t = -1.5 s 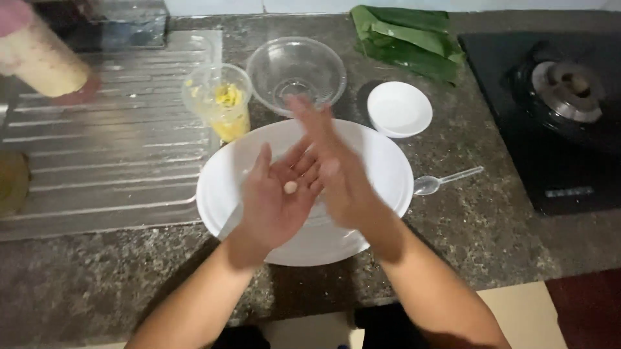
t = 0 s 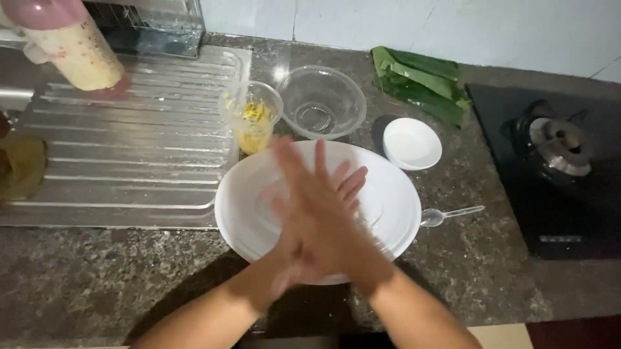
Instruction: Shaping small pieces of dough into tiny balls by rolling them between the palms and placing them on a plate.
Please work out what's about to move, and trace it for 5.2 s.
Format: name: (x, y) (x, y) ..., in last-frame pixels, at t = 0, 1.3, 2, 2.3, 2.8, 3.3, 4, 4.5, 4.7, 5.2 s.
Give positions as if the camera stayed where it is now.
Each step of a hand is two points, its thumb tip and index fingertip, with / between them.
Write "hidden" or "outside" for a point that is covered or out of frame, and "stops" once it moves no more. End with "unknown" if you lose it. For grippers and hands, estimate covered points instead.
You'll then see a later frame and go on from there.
cluster of small white dough balls: hidden hidden (355, 222) (349, 218) (350, 219) (352, 205) (333, 213) (333, 215) (338, 215) (326, 215)
left hand: (289, 181)/(342, 152) (285, 152)/(334, 140) (347, 232)/(343, 223) (338, 217)/(336, 206) (333, 217)/(337, 204) (336, 213)/(341, 197) (328, 212)/(334, 197) (328, 205)/(331, 194) (330, 218)/(329, 202) (332, 226)/(329, 204)
right hand: (278, 297)/(257, 201) (348, 217)/(319, 146) (361, 186)/(358, 183) (348, 234)/(345, 207) (350, 240)/(347, 200) (373, 199)/(362, 189) (351, 211)/(347, 195) (347, 205)/(341, 195) (336, 228)/(335, 203) (344, 217)/(342, 203)

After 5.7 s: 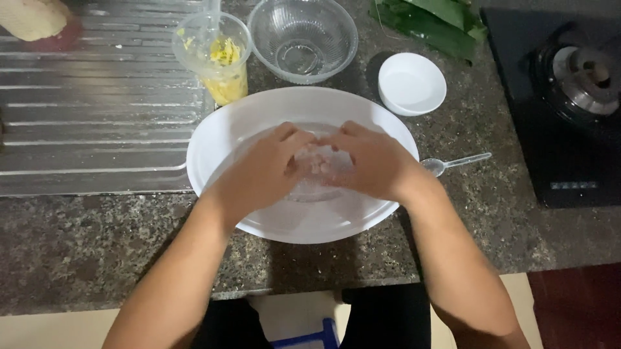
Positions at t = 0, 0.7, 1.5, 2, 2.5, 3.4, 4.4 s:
cluster of small white dough balls: (317, 165) (311, 154) (302, 148) (320, 159) (301, 148) stops
left hand: (306, 161)/(309, 148) (309, 170)/(309, 147) (304, 167)/(306, 132) (300, 153)/(304, 140) (295, 154)/(300, 146) (297, 156)/(306, 146) (293, 153)/(308, 134)
right hand: (325, 173)/(320, 149) (325, 144)/(312, 137) (319, 140)/(314, 127) (321, 164)/(312, 144) (321, 149)/(310, 140) (330, 179)/(315, 146) (333, 141)/(309, 135)

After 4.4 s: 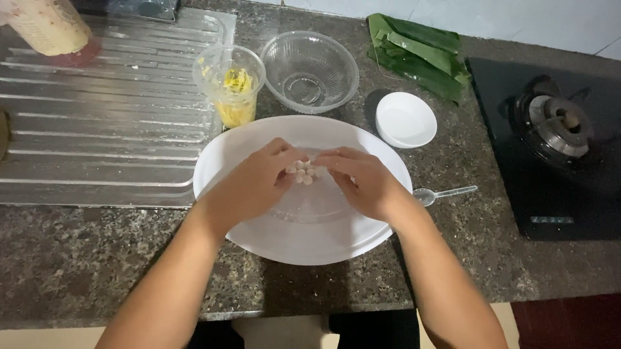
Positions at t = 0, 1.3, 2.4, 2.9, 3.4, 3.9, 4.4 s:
left hand: (297, 178)/(312, 160) (295, 183)/(300, 163) (296, 183)/(296, 169) (306, 185)/(303, 165) (295, 174)/(295, 157) stops
right hand: (335, 168)/(312, 161) (317, 183)/(315, 167) (313, 179)/(310, 172) (321, 176)/(316, 160) (332, 180)/(325, 172) (331, 177)/(323, 171) (329, 172)/(320, 166)

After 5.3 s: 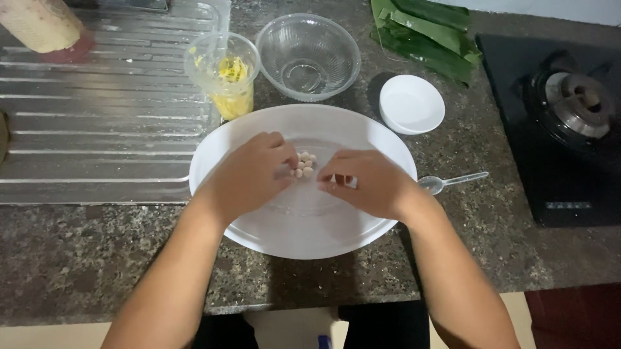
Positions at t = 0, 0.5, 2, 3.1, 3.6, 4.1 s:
left hand: (293, 174)/(294, 168) (299, 168)/(295, 165) (283, 128)/(287, 119) (297, 156)/(297, 151) (292, 167)/(291, 163) (285, 182)/(290, 173)
right hand: (327, 182)/(319, 182) (322, 193)/(313, 190) (311, 176)/(297, 173) (332, 197)/(319, 193) (327, 192)/(317, 190) (326, 190)/(316, 186)

